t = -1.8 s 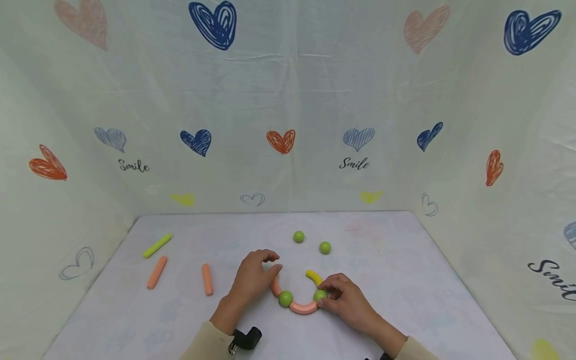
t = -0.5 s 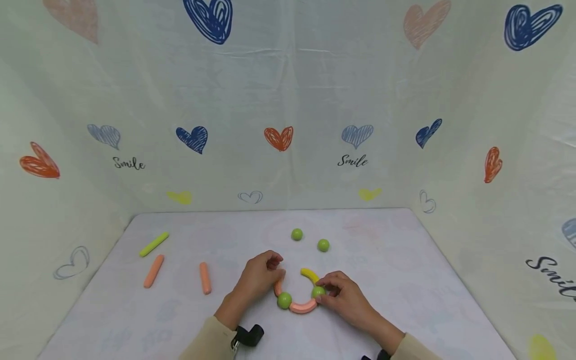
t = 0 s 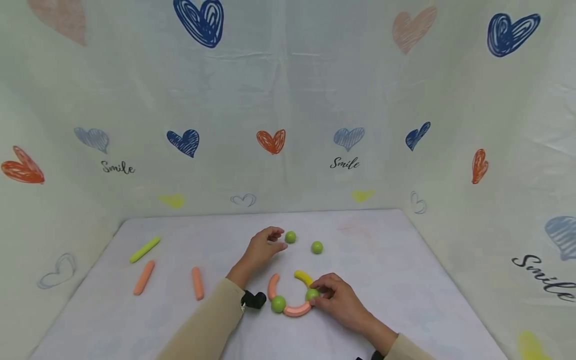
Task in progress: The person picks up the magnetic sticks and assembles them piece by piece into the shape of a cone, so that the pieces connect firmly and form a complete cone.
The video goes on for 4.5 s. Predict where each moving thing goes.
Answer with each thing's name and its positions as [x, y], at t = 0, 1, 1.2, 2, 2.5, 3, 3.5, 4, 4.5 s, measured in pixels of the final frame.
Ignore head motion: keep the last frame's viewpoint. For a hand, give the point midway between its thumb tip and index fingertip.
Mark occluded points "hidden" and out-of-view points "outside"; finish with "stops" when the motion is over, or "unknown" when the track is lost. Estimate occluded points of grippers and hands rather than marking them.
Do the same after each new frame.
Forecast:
green magnetic ball: [291, 237] [289, 240] [289, 239] [287, 266] [286, 272] [289, 273] [288, 274] [279, 275] [276, 275]
left hand: [282, 241] [287, 242] [288, 240] [286, 269] [284, 276] [287, 278] [286, 280] [277, 280] [275, 281]
right hand: [306, 298] [306, 299] [306, 298] [307, 299] [307, 298] [303, 285] [306, 281] [306, 291] [304, 288]

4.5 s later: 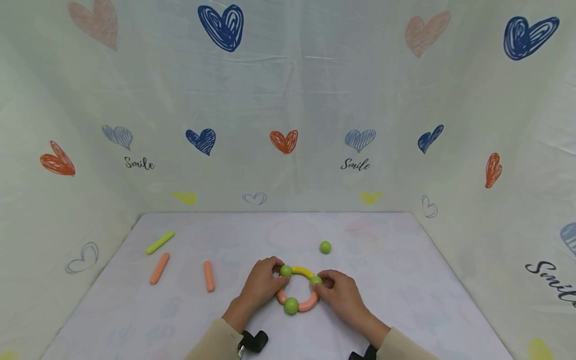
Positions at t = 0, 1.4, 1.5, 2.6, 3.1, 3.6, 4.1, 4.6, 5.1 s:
straight pink magnetic stick: [209, 276] [208, 275] [209, 276] [216, 274] [223, 264] [259, 253] [274, 256] [276, 257] [281, 250]
left hand: [284, 277] [202, 276] [203, 276] [211, 277] [218, 267] [255, 257] [271, 260] [274, 264] [274, 266]

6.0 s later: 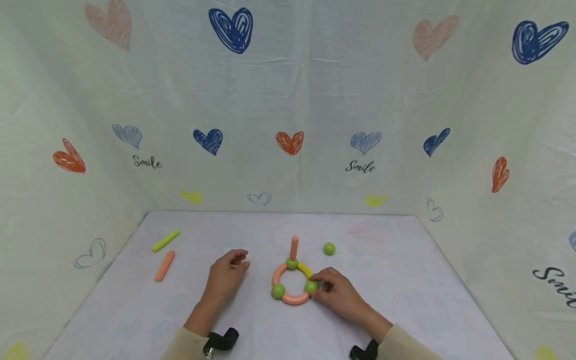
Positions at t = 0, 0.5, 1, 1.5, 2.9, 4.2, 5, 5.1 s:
straight pink magnetic stick: [166, 266] [166, 264] [166, 262] [167, 262] [181, 258] [243, 263] [276, 273] [277, 273]
left hand: [244, 261] [191, 254] [158, 259] [157, 265] [173, 262] [238, 268] [274, 277] [275, 278]

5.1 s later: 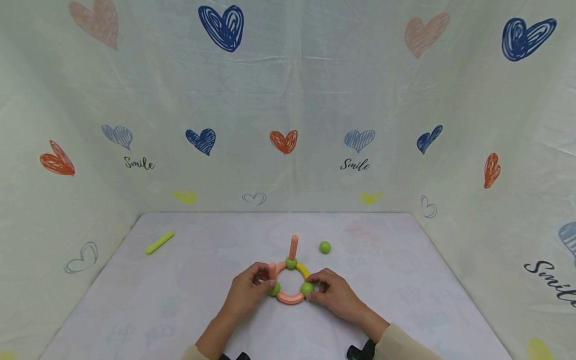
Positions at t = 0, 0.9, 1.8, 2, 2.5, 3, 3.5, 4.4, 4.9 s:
green magnetic ball: [291, 263] [298, 270] [303, 272] stops
straight pink magnetic stick: [293, 247] [303, 256] [308, 259] stops
straight lime-green magnetic stick: [160, 242] [160, 242] [160, 242] [160, 242] [160, 242] [160, 242] [162, 238] [179, 247] [180, 249]
left hand: [271, 278] [268, 280] [275, 274] [267, 273] [215, 245] [174, 234] [157, 238] [173, 248] [172, 253]
right hand: [303, 292] [305, 281] [300, 273] stops

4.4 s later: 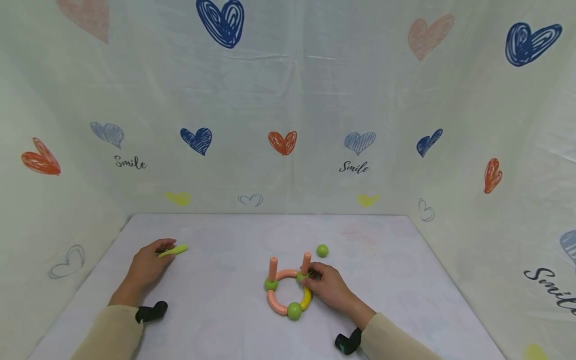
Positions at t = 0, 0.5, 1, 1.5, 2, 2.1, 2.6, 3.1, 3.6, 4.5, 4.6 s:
green magnetic ball: [301, 277] [302, 277] [302, 278] [301, 280] [301, 280] [301, 280] [301, 281] [301, 282] [300, 284] [296, 302] [296, 302]
straight pink magnetic stick: [306, 264] [306, 264] [306, 264] [306, 266] [306, 266] [305, 267] [303, 268] [303, 267] [303, 270] [297, 286] [297, 287]
straight pink magnetic stick: [273, 269] [273, 269] [273, 268] [275, 254] [275, 254] [276, 254] [276, 253] [276, 252] [278, 253] [287, 257] [287, 257]
straight lime-green magnetic stick: [173, 251] [174, 252] [180, 249] [202, 249] [235, 262] [243, 265] [273, 282] [276, 285] [272, 286] [263, 283] [264, 283]
left hand: [165, 251] [165, 257] [172, 252] [195, 251] [233, 266] [241, 270] [270, 285] [273, 292] [270, 298] [261, 294] [261, 294]
right hand: [298, 279] [299, 279] [299, 280] [298, 281] [299, 282] [299, 282] [297, 282] [297, 282] [297, 285] [298, 299] [301, 292]

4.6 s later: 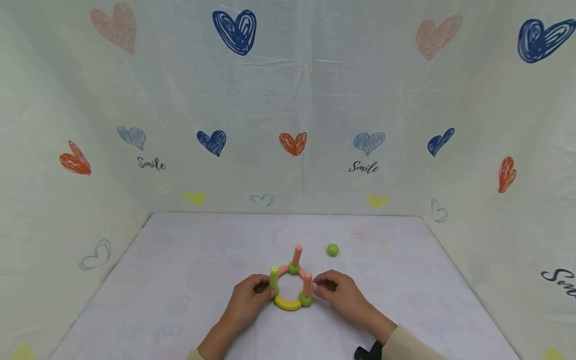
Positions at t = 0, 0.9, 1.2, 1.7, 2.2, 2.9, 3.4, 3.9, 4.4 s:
green magnetic ball: [333, 250] [332, 249] [332, 248] [330, 246] [316, 237] [301, 243] [294, 248] [289, 256] [289, 256]
right hand: [311, 289] [331, 248] [331, 251] [327, 249] [312, 239] [297, 245] [289, 252] [285, 259] [285, 259]

